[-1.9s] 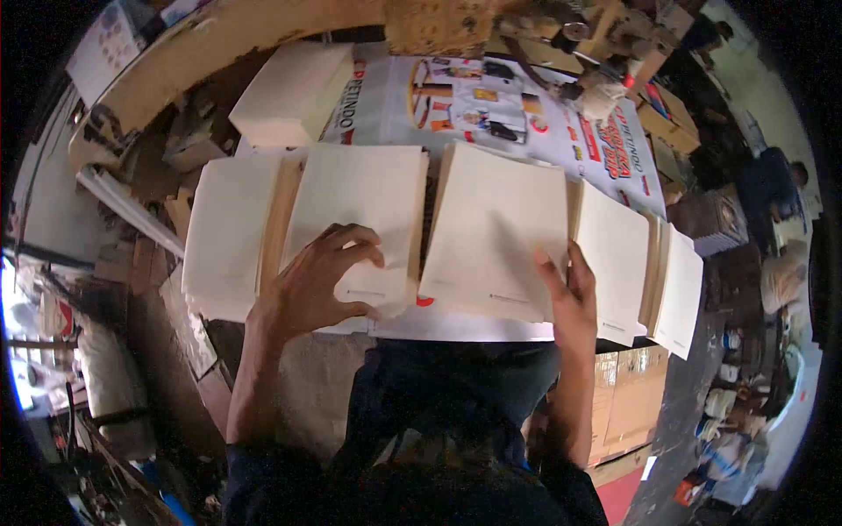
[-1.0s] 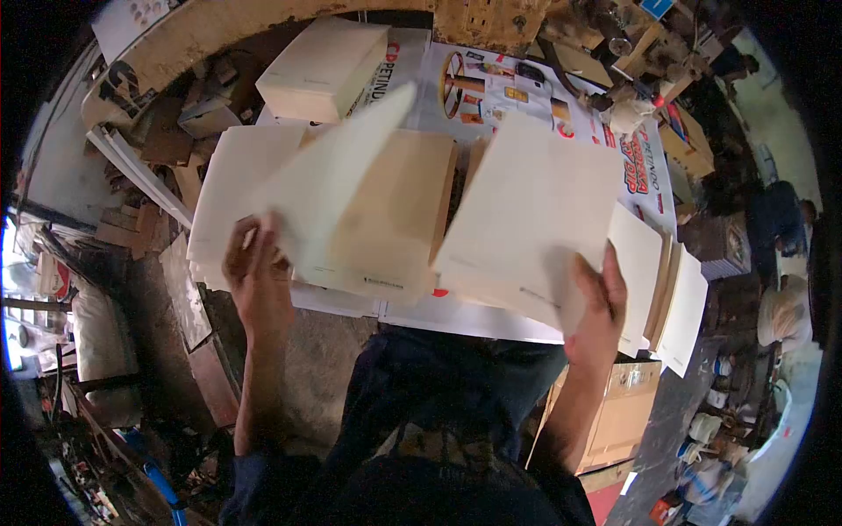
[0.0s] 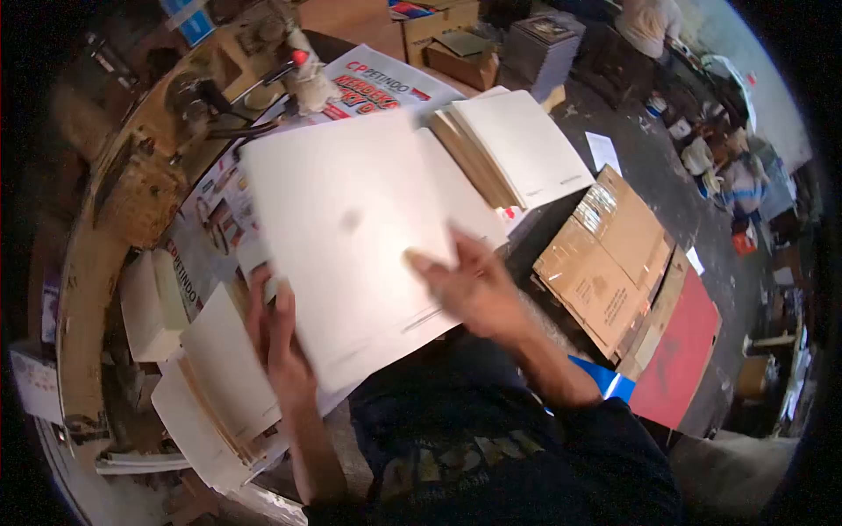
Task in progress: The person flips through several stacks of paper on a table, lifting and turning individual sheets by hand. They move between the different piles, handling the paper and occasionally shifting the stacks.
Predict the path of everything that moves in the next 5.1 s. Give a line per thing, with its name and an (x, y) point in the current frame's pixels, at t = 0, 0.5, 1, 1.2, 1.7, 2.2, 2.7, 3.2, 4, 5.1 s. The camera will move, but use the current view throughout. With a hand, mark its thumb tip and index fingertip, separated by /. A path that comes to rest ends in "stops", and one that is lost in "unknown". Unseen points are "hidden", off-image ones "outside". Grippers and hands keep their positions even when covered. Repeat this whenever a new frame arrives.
bundle of cream paper sheets: (353, 243) (569, 164) (431, 201) (426, 205) (345, 236) (287, 292) (219, 380) hidden hidden hidden
bundle of cream paper sheets: hidden hidden hidden hidden hidden hidden hidden (452, 152) (545, 150) (320, 252)
left hand: (294, 282)/(285, 256) (467, 225)/(458, 223) (351, 335)/(330, 318) (303, 332)/(301, 331) (268, 411)/(237, 389) (199, 439)/(193, 432) (204, 420)/(193, 416) (200, 459)/(185, 461) (473, 242)/(452, 232) (261, 402)/(232, 377)
right hand: (421, 258)/(413, 244) (609, 183)/(609, 167) (472, 170)/(473, 177) (467, 167)/(466, 175) (379, 228)/(389, 187) (312, 285)/(309, 253) (240, 400)/(224, 362) (293, 336)/(277, 321) (589, 152)/(596, 154) (410, 243)/(408, 217)

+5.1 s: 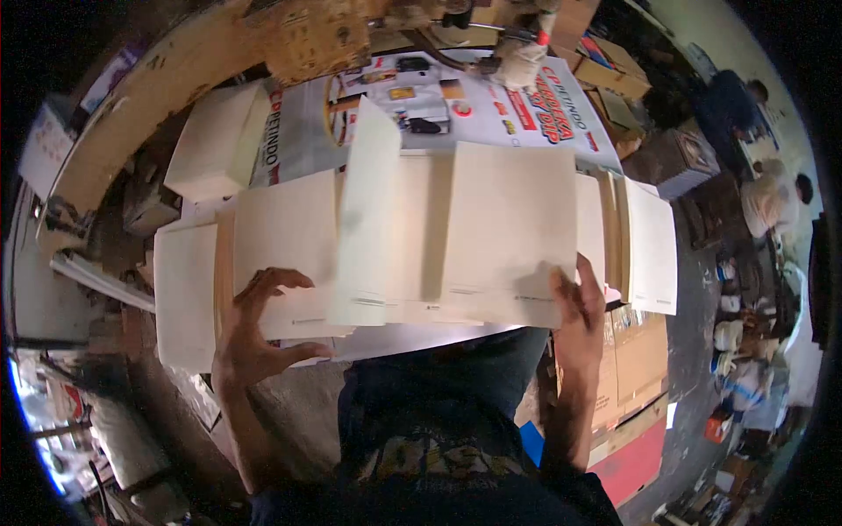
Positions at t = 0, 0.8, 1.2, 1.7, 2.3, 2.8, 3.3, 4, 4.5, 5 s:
bundle of cream paper sheets: (510, 234) (301, 251) (274, 246) (698, 294) (624, 262) (561, 239) (410, 252) (262, 268) hidden hidden
left hand: (320, 326)/(304, 281) (175, 313)/(179, 286) (212, 268)/(186, 240) (591, 297)/(594, 274) (486, 328)/(478, 287) (332, 288)/(328, 268) (265, 309)/(260, 301) (211, 282)/(208, 272) (162, 296)/(148, 288) (568, 307)/(574, 285)
right hand: (557, 274)/(563, 250) (338, 293)/(358, 244) (371, 291)/(373, 234) (690, 311)/(688, 298) (632, 260)/(629, 238) (591, 247)/(588, 234) (483, 231)/(483, 225) (270, 277)/(282, 233) (526, 264)/(524, 243) (687, 280)/(685, 288)

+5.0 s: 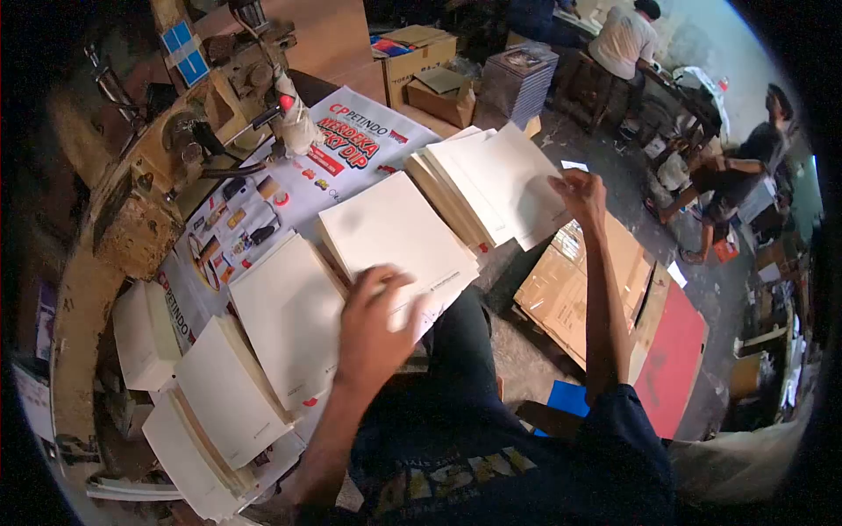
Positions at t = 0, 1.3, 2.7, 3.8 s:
bundle of cream paper sheets: (524, 184) (406, 235) (235, 356) (503, 189)
left hand: (409, 300)/(398, 281) (358, 356)/(326, 328) (183, 481)/(173, 466) (430, 270)/(411, 256)
right hand: (551, 175)/(558, 181) (464, 230)/(468, 208) (278, 335)/(281, 304) (550, 210)/(545, 195)

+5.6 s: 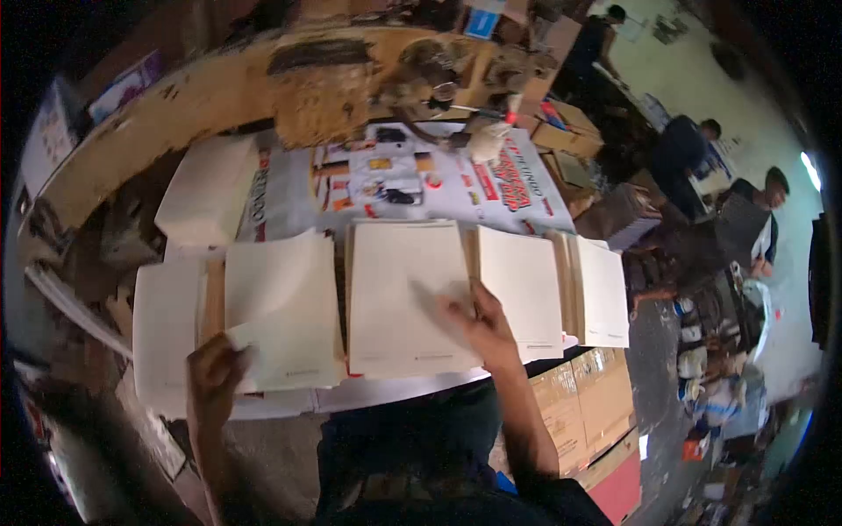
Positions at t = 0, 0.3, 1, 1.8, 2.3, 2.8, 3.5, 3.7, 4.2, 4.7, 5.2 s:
bundle of cream paper sheets: (412, 300) (391, 285) hidden hidden hidden hidden hidden hidden hidden hidden hidden
bundle of cream paper sheets: hidden hidden (616, 292) (612, 294) (622, 295) (555, 295) (490, 294) (425, 298) (433, 297) (290, 306) (353, 319)
left hand: (243, 352)/(236, 350) (176, 365)/(170, 352) (124, 341)/(119, 326) (303, 286)/(302, 265) (549, 341)/(540, 323) (454, 372)/(454, 336) (386, 332)/(379, 330) (345, 372)/(330, 332) (265, 366)/(260, 359) (206, 317)/(204, 310) (262, 319)/(247, 284)
right hand: (457, 290)/(460, 281) (442, 281)/(431, 276) (391, 333)/(383, 299) (643, 303)/(650, 302) (656, 305)/(659, 300) (583, 300)/(582, 297) (536, 302)/(543, 281) (484, 302)/(484, 283) (472, 303)/(480, 281) (304, 322)/(310, 290) (326, 346)/(324, 281)

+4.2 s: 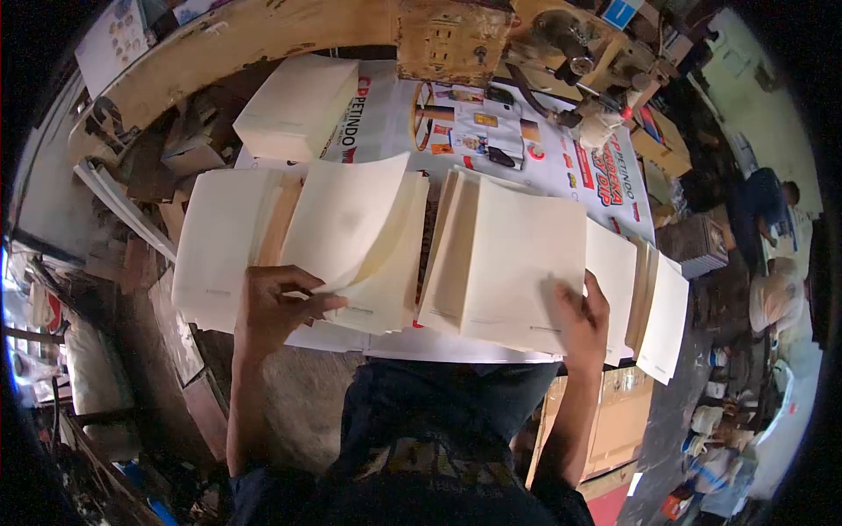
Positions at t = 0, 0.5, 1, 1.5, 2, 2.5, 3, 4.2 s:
bundle of cream paper sheets: (524, 267) (378, 237) (467, 266) (630, 327) (712, 365) (652, 323) (602, 292) (456, 249)
left hand: (331, 295)/(326, 286) (272, 231)/(271, 223) (351, 243)/(337, 201) (549, 278)/(510, 237) (620, 355)/(619, 335) (546, 362)/(556, 315) (478, 308)/(467, 304) (259, 257)/(261, 254)
right hand: (559, 285)/(569, 264) (385, 258)/(396, 226) (417, 289)/(424, 220) (589, 331)/(566, 294) (714, 401)/(717, 391) (650, 331)/(657, 308) (630, 313)/(635, 301) (500, 274)/(516, 247)

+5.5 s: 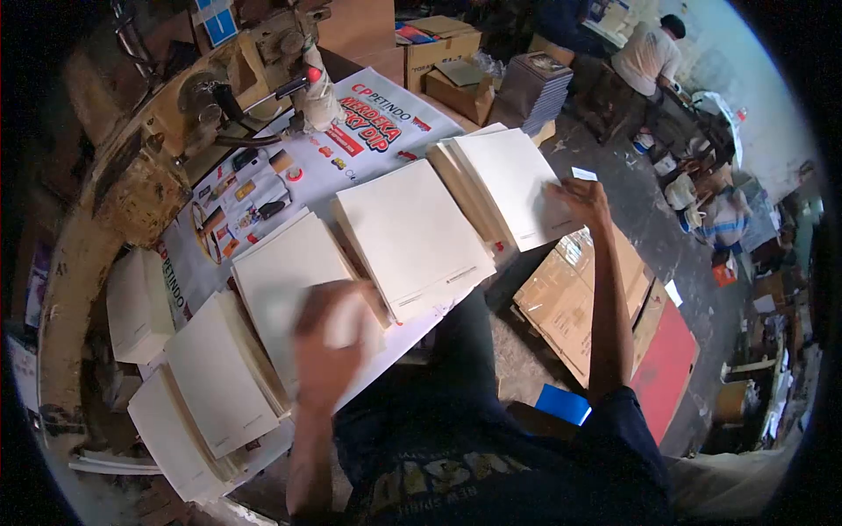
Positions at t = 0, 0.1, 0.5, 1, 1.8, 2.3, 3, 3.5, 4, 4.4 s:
bundle of cream paper sheets: (524, 188) (537, 192) (546, 171) (537, 172) (410, 228) (374, 243) (271, 329) (185, 398) (148, 396) (389, 201)
left hand: (355, 305)/(352, 286) (455, 284)/(450, 271) (468, 272)/(452, 260) (489, 284)/(455, 262) (357, 363)/(329, 322) (241, 406)/(221, 383) (213, 436)/(209, 436) (173, 430)/(167, 413) (138, 409)/(121, 403) (328, 282)/(313, 271)
right hand: (553, 183)/(562, 180) (561, 184)/(567, 185) (589, 168)/(588, 160) (585, 169)/(584, 158) (466, 204)/(465, 190) (422, 222)/(421, 202) (322, 292)/(319, 266) (223, 361)/(215, 319) (194, 342)/(197, 306) (451, 209)/(455, 189)

